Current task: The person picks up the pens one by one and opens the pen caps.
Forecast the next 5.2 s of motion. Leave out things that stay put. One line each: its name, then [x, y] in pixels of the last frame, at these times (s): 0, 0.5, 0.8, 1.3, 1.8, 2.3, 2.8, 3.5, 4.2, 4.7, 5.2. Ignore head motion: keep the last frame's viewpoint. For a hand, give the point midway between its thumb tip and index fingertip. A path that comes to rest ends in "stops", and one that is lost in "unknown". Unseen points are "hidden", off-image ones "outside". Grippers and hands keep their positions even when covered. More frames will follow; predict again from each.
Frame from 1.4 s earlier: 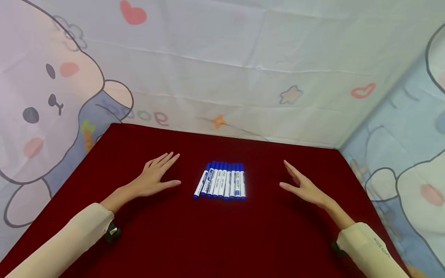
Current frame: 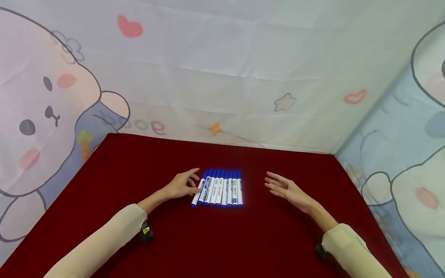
white marker pen with blue end: [198, 192] [198, 193] [198, 191] [193, 189] [191, 189] [206, 186] [218, 191] [217, 193] [217, 189] [218, 187] [204, 178]
blue pen cap: [204, 175] [205, 175] [205, 174] [201, 170] [203, 172] [222, 180] [235, 189] [234, 195] [233, 190] [233, 188] [248, 182]
left hand: [200, 176] [202, 180] [201, 181] [198, 179] [196, 180] [206, 184] [218, 188] [222, 192] [224, 189] [224, 187] [212, 179]
right hand: [265, 177] [266, 177] [266, 178] [264, 177] [260, 176] [253, 178] [240, 184] [231, 193] [230, 191] [230, 187] [243, 181]

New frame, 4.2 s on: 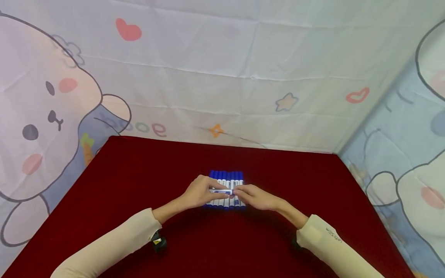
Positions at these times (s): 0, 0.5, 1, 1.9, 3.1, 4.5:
white marker pen with blue end: [219, 192] [220, 189] [206, 180] [209, 186] [180, 168] [180, 169]
blue pen cap: [235, 192] [236, 190] [251, 183] [240, 186] [252, 185] [249, 187]
left hand: [227, 190] [226, 189] [214, 180] [211, 184] [183, 161] [183, 164]
right hand: [233, 193] [232, 189] [246, 182] [238, 185] [248, 185] [246, 187]

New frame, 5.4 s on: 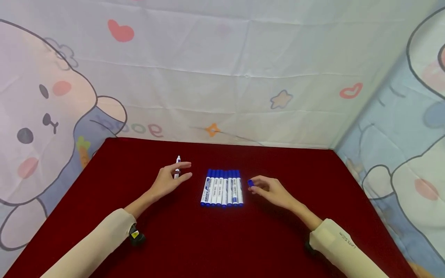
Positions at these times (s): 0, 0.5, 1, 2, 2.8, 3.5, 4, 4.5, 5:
blue pen cap: [250, 183] [256, 175] [269, 161] [270, 163] stops
left hand: [191, 167] [201, 182] [205, 187] [207, 186] [203, 186] [202, 186] [201, 185] [205, 179] [206, 182]
right hand: [247, 183] [253, 175] [265, 161] [265, 161] [266, 161] [250, 178] [245, 182] stops

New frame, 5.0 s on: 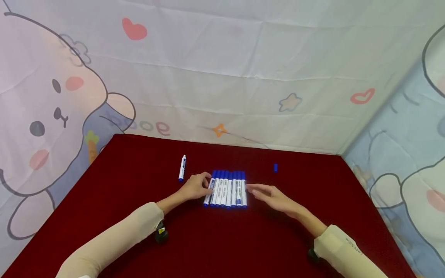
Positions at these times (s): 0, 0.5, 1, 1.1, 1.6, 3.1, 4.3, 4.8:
white marker pen with blue end: [209, 192] [204, 192] [211, 190] [213, 192] [218, 196] [207, 185] [196, 184] [183, 170]
blue pen cap: [214, 175] [213, 175] [226, 183] [230, 188] [238, 195] hidden [245, 189] [247, 190]
left hand: [211, 182] [209, 182] [216, 186] [219, 188] [223, 195] [212, 183] [200, 176] [188, 162]
right hand: [247, 185] [249, 187] [247, 187] [245, 188] [236, 192] unknown

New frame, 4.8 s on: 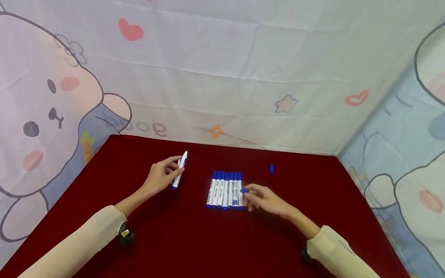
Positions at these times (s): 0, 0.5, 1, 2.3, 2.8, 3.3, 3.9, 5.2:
blue pen cap: [243, 191] [246, 190] [244, 191] [246, 192] [252, 191] [264, 172] [280, 166] [275, 168]
left hand: [184, 162] [177, 160] [176, 161] [178, 158] [197, 169] [209, 182] stops
right hand: [241, 190] [242, 190] [240, 191] [243, 192] [249, 189] [261, 172] [275, 164] [275, 165]

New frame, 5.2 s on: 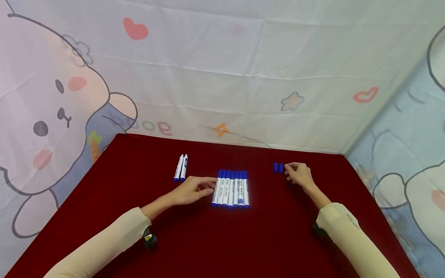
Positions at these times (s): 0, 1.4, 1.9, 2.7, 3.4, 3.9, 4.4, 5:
white marker pen with blue end: [217, 192] [216, 192] [212, 189] [214, 185] [224, 194] [226, 193] [205, 186] [215, 186]
blue pen cap: [220, 174] [221, 174] [220, 173] [233, 184] [244, 195] [243, 194] [261, 186] [253, 190]
left hand: [214, 182] [217, 181] [214, 182] [219, 183] [228, 191] [232, 190] [211, 184] [214, 183]
right hand: [280, 164] [253, 183] [255, 184] [252, 185] [239, 193] [237, 193] [253, 185] [250, 189]

